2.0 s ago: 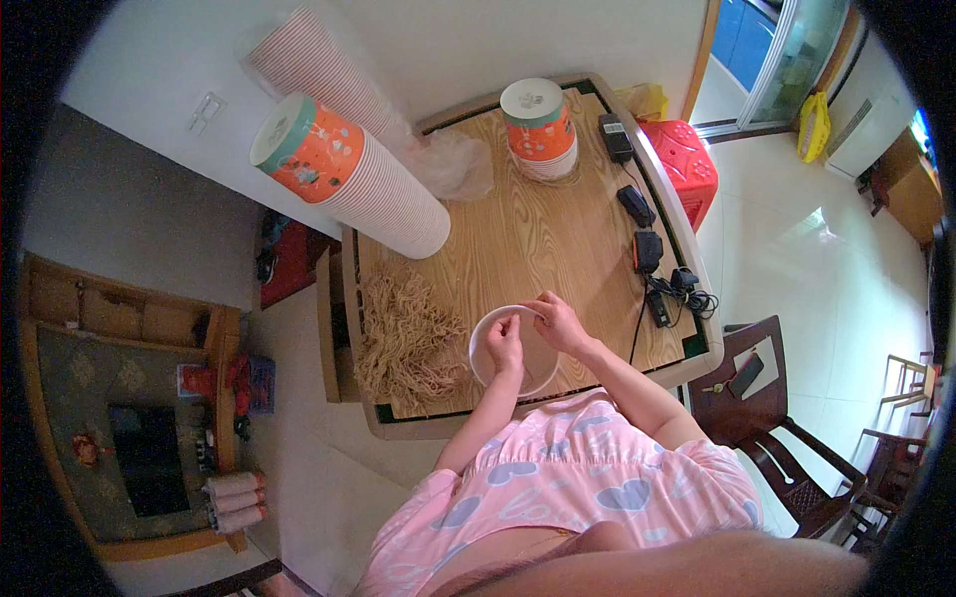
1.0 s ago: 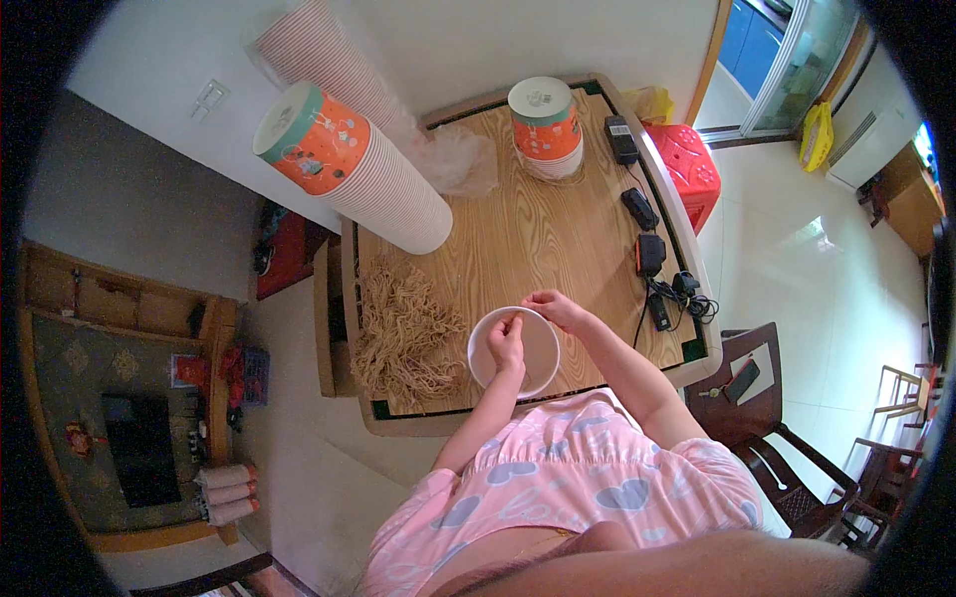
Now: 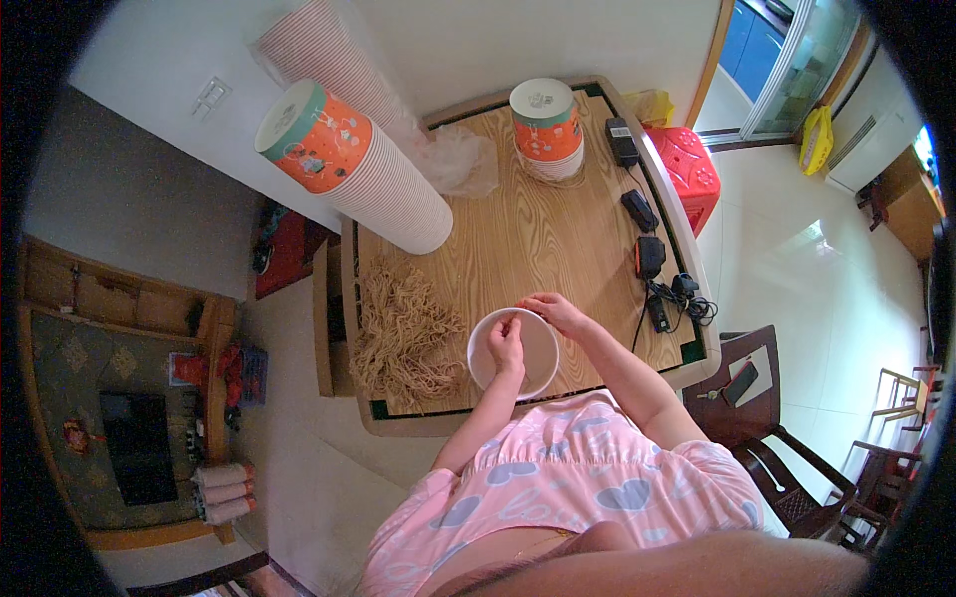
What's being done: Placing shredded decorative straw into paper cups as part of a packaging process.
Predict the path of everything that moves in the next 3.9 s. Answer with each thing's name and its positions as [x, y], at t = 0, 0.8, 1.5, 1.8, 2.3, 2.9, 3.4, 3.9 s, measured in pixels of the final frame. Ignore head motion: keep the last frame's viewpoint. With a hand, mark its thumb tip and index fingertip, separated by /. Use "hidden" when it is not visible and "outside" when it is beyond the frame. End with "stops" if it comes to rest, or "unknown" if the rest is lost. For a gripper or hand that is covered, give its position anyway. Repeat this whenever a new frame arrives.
orange paper cup with white interior: [517, 354] [518, 354] [520, 354] [520, 354] [521, 356] [552, 365] [560, 366] [553, 357]
tan twine string: hidden hidden hidden [513, 301] [516, 308] hidden hidden [535, 306]
left hand: [515, 318]/[516, 317] [516, 317]/[519, 318] [518, 316]/[521, 320] [520, 313]/[509, 301] [512, 296]/[509, 300] [530, 295]/[531, 299] [530, 303]/[531, 305] [525, 279]/[525, 283]
right hand: [526, 301]/[518, 306] [524, 306]/[521, 312] [525, 306]/[523, 311] [521, 298]/[523, 300] [530, 315]/[530, 300] [546, 333]/[534, 328] [547, 332]/[533, 315] [544, 311]/[543, 305]

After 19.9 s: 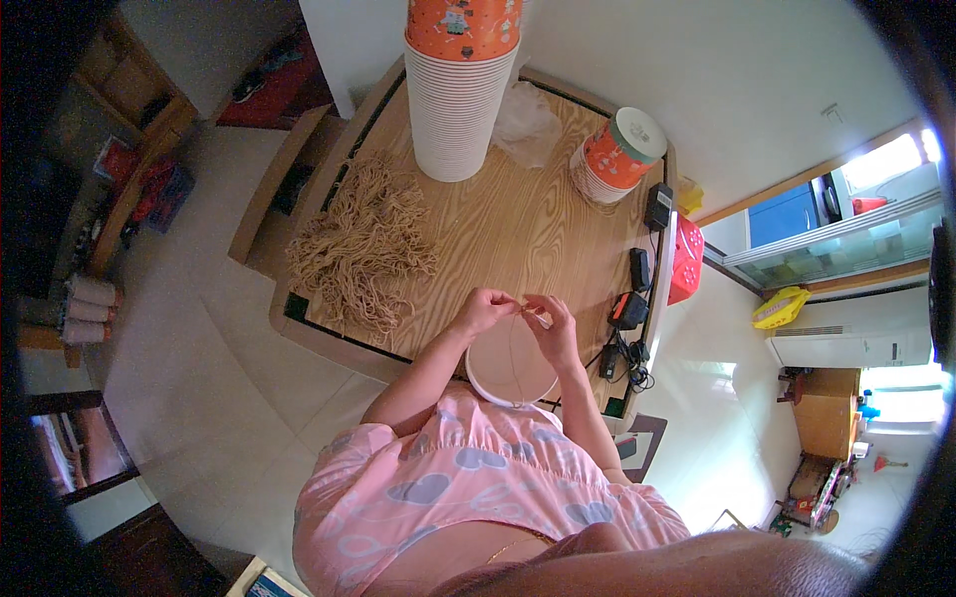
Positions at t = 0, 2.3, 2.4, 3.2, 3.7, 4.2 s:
right hand: [530, 313]/[533, 303] [524, 285]/[528, 296] [523, 285]/[527, 296] [520, 308]/[523, 299] stops

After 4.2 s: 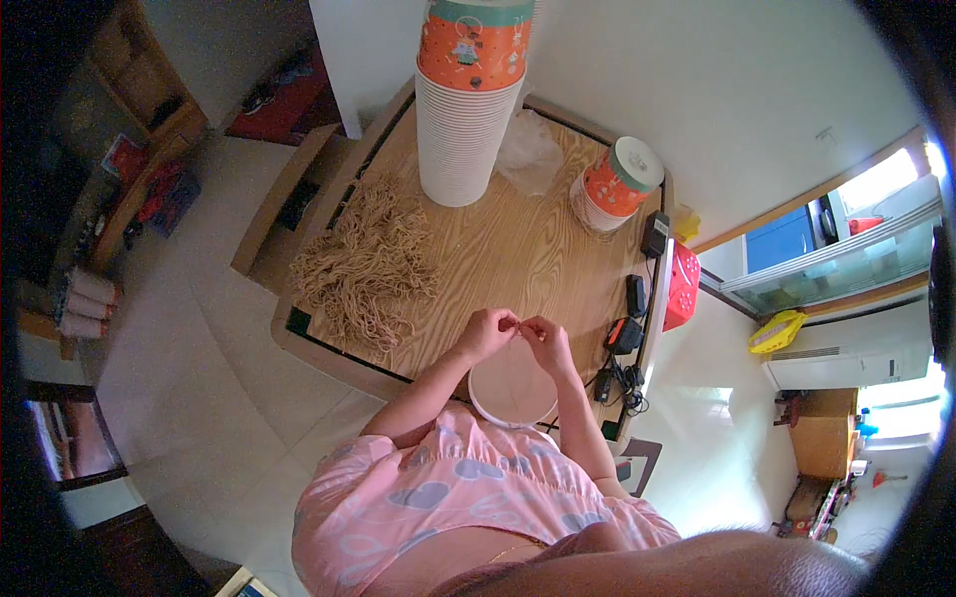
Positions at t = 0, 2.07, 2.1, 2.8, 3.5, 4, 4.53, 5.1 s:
orange paper cup with white interior: [512, 381] [513, 379] [513, 379] [510, 376] [495, 379] stops
tan twine string: [512, 342] [512, 338] [512, 338] [512, 324] [508, 338] [510, 329] [511, 322] [509, 338]
left hand: [516, 329]/[516, 323] [513, 313]/[510, 312] [515, 313]/[511, 312] [510, 313]/[507, 313] [498, 326]/[496, 326] [504, 318]/[505, 319] [510, 310]/[512, 308] [500, 336]/[500, 334]
right hand: [524, 329]/[524, 327] [521, 323]/[524, 324] [521, 322]/[524, 323] [521, 319]/[520, 320] [520, 346]/[523, 344] [518, 333]/[515, 339] [509, 324]/[508, 333] [516, 343]/[513, 345]

